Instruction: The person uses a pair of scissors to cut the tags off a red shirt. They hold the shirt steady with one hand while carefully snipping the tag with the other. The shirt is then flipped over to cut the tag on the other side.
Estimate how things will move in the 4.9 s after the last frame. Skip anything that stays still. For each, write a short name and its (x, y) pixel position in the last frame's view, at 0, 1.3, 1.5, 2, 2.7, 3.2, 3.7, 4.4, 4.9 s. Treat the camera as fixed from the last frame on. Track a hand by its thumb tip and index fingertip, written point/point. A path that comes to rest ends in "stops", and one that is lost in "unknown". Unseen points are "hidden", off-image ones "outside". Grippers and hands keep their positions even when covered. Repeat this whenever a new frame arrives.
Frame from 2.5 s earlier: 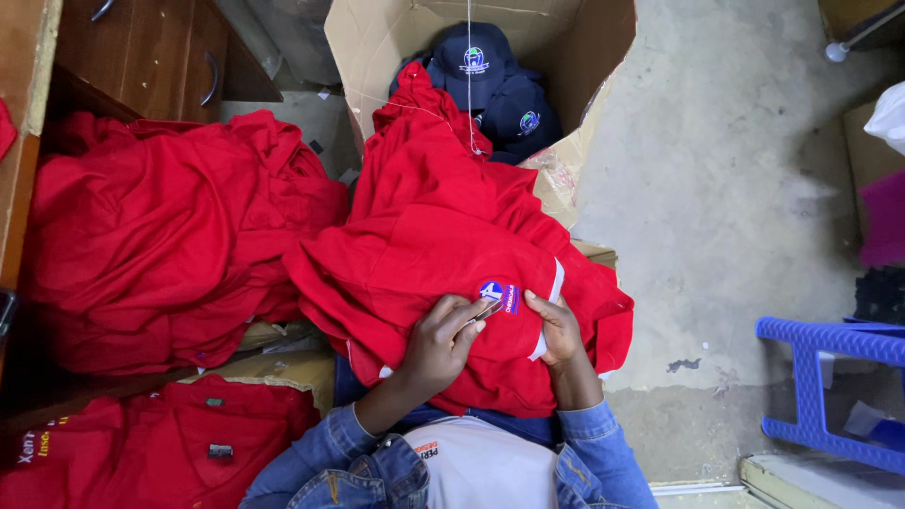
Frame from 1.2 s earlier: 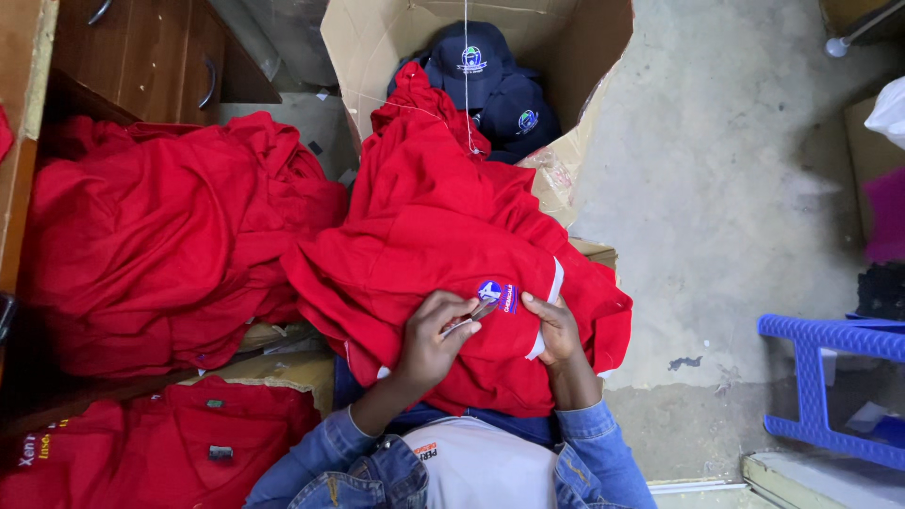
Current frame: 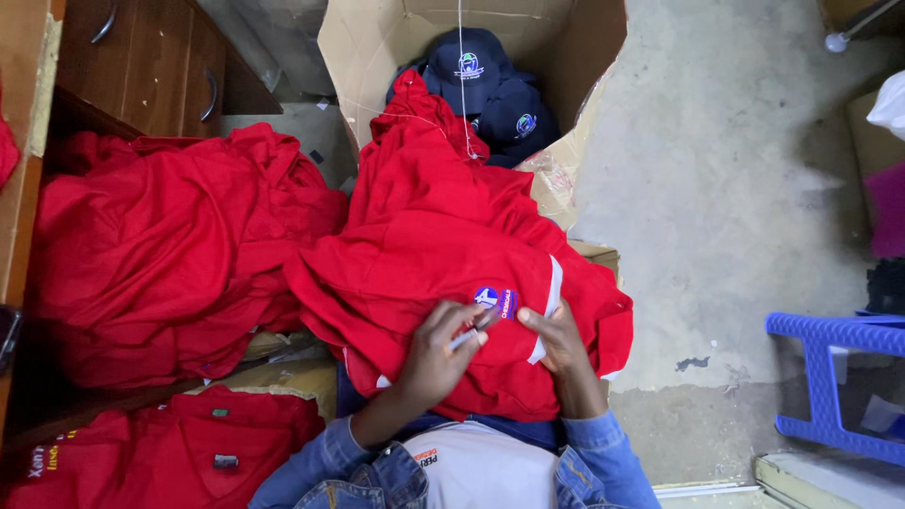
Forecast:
small metal scissors: (475, 329) (493, 341) (491, 339) (495, 339) (499, 342) (497, 344) (498, 341) stops
left hand: (484, 335)/(484, 308) (491, 353)/(493, 329) (491, 353)/(491, 328) (496, 353)/(495, 329) (507, 355)/(498, 336) (505, 353)/(494, 340) (506, 350)/(495, 339) (508, 347)/(497, 338) (501, 343)/(495, 337)
right hand: (512, 315)/(519, 283) (508, 331)/(531, 296) stops

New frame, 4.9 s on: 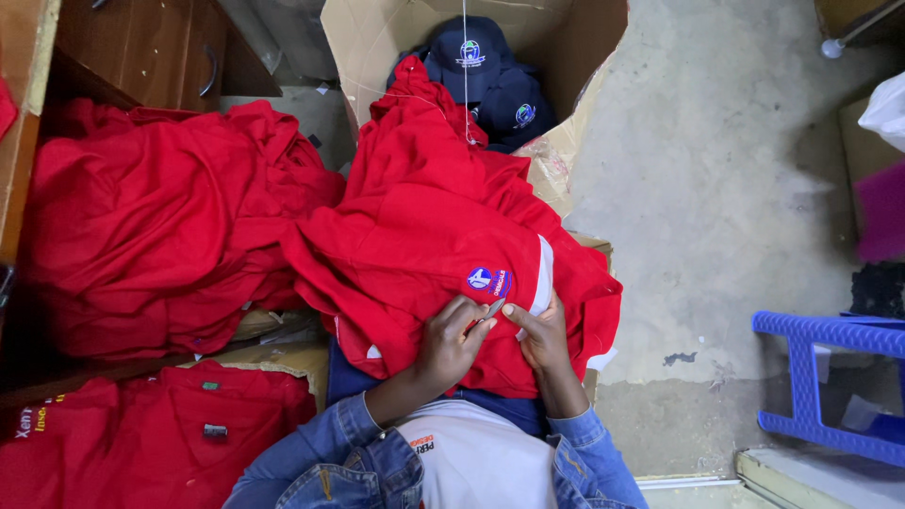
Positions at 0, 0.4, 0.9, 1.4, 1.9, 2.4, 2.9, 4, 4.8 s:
red polo shirt: (451, 266) (451, 266) (451, 267) (456, 273) (441, 305) (417, 283) (415, 247) (435, 249) (444, 262)
small metal scissors: (486, 315) (487, 312) (489, 312) (465, 276) (471, 237) (466, 271) (383, 240) (417, 352) (390, 326)
left hand: (494, 321)/(488, 314) (493, 320)/(485, 313) (494, 322)/(487, 315) (462, 294)/(476, 265) (466, 237)/(471, 258) (462, 275)/(475, 283) (420, 234)/(421, 224) (444, 391)/(466, 383) (432, 313)/(402, 330)
right hand: (499, 305)/(523, 273) (499, 305)/(523, 272) (502, 306)/(524, 272) (551, 375)/(571, 274) (545, 238)/(538, 242) (464, 171)/(478, 185) (493, 118)/(496, 110) (474, 244)/(479, 218) (538, 292)/(488, 314)

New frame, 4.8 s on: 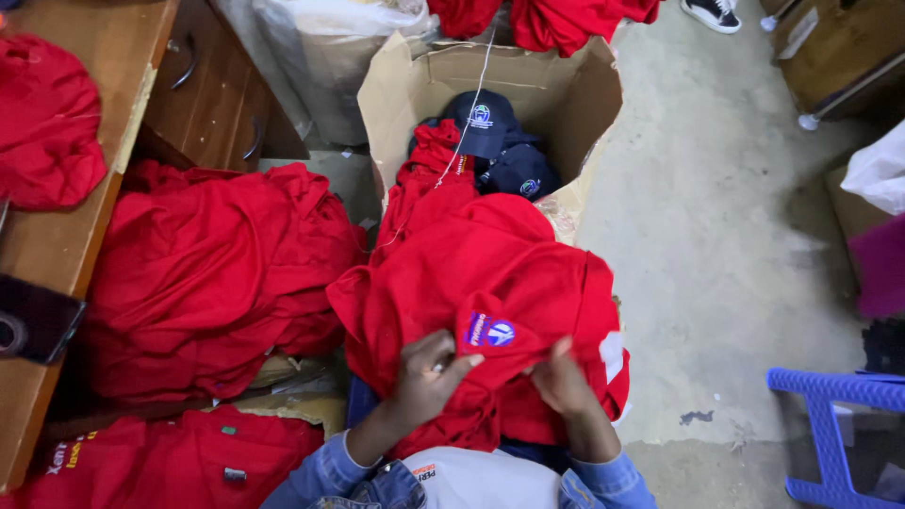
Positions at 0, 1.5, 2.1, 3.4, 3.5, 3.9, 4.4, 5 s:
red polo shirt: (478, 311) (481, 311) (527, 331) (480, 321) stops
small metal scissors: (440, 366) (399, 312) (417, 338) (424, 308) (408, 302) (383, 307) (471, 311) (484, 325)
left hand: (479, 354)/(451, 371) (437, 314)/(431, 297) (446, 367)/(449, 338) (450, 319)/(436, 325) (433, 305)/(422, 315) (406, 295)/(393, 281) (493, 319)/(494, 310) (498, 327)/(491, 327)
right hand: (568, 340)/(521, 361) (497, 359)/(483, 358) (562, 316)/(563, 303) (526, 305)/(512, 305) (531, 322)/(525, 301) (521, 344)/(521, 314) (520, 346)/(524, 318) (527, 342)/(532, 315)

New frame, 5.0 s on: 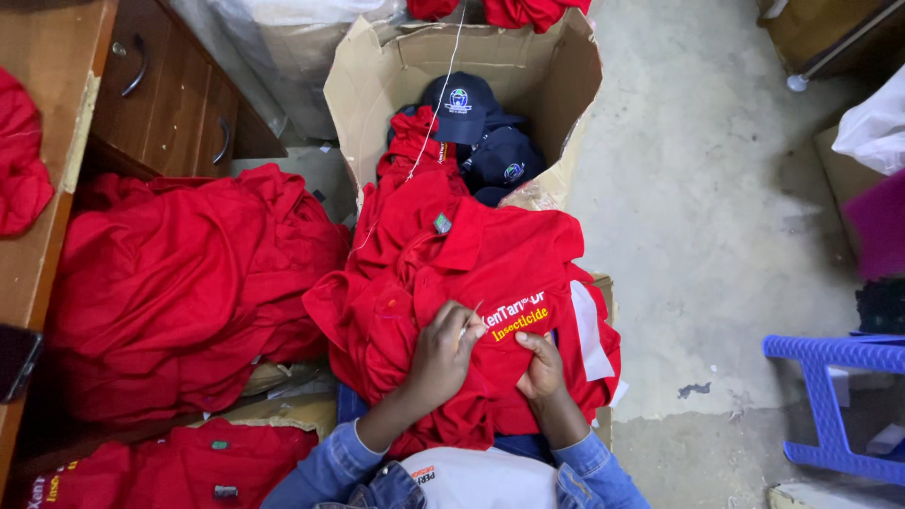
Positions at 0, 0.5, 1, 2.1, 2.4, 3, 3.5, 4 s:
small metal scissors: (465, 327) (449, 316) (448, 322) (462, 326) (465, 329) (457, 317) (470, 328) (473, 326)
left hand: (480, 327)/(473, 328) (467, 317)/(463, 317) (465, 316)/(470, 303) (452, 342)/(464, 317) (455, 343)/(467, 320) (453, 332)/(456, 303) (460, 343)/(470, 321) (455, 346)/(470, 324)
right hand: (514, 337)/(518, 308) (515, 330)/(527, 312) (471, 333)/(481, 313) (475, 326)/(480, 319) (490, 317)/(492, 321) (483, 314)/(484, 317) (490, 314)/(491, 320) (492, 312)/(492, 319)

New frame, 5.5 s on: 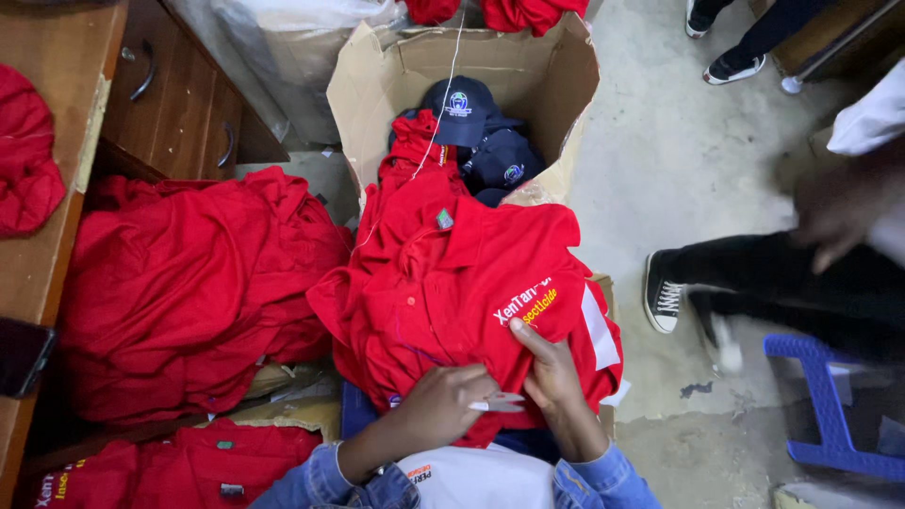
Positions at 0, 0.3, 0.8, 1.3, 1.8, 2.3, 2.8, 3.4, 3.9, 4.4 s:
small metal scissors: (498, 403) (469, 336) (494, 333) (493, 333) (497, 332) (488, 326) (487, 323) stops
left hand: (491, 402)/(484, 402) (484, 352)/(473, 304) (486, 351)/(489, 317) (485, 349)/(487, 316) (488, 349)/(492, 320) (463, 326)/(486, 310) (469, 330)/(492, 315) (476, 321)/(490, 315) (470, 322)/(494, 317) (481, 323)/(495, 319)

